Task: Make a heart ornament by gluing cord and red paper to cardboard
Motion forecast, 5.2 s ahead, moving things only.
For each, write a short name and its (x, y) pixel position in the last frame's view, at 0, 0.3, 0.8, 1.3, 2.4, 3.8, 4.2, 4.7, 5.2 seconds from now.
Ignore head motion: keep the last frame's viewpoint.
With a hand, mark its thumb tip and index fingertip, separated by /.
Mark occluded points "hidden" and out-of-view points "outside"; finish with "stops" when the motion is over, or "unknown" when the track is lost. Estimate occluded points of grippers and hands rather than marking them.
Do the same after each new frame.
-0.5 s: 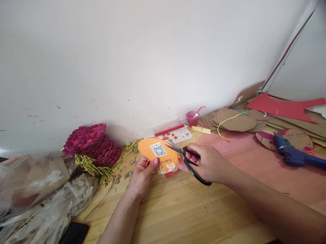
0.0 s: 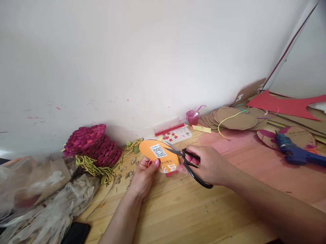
black scissors: (187, 161) (188, 161) (189, 160) (190, 161) (189, 155) (189, 157) (189, 157) (190, 158) (193, 150)
left hand: (159, 160)/(159, 154) (160, 160)/(161, 152) (161, 160)/(162, 152) (162, 160)/(162, 151) (161, 159)/(162, 151) (164, 163)/(165, 155) stops
right hand: (181, 169)/(193, 163) (181, 168)/(195, 164) (182, 165)/(196, 164) (182, 165)/(197, 164) (181, 161)/(192, 161) (183, 161)/(197, 160) (182, 162)/(197, 160) (183, 161)/(198, 161) (182, 155)/(195, 158)

